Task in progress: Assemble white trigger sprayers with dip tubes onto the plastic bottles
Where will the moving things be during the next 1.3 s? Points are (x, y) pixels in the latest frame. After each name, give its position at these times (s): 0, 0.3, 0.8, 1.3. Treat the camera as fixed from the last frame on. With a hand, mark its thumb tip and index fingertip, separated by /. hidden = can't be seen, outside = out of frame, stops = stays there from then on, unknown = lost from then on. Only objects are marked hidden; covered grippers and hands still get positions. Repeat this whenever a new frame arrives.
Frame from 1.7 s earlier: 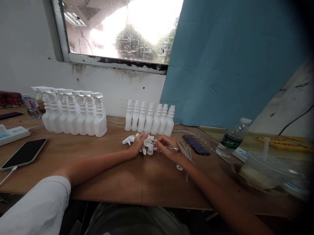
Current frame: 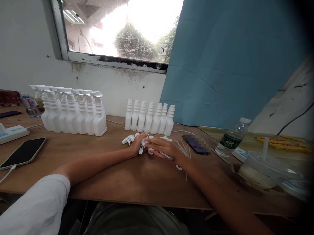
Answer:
slim metal hand tool: (162, 154) (174, 143) (185, 137) (182, 138)
white trigger sprayer head: (128, 139) (128, 139) (129, 138) (134, 142)
left hand: (148, 133)/(146, 139) (147, 127)/(145, 131) (134, 130)/(129, 130) (143, 138)/(136, 138)
right hand: (153, 151)/(145, 147) (162, 138)/(155, 137) (173, 136)/(173, 147) (170, 137)/(173, 148)

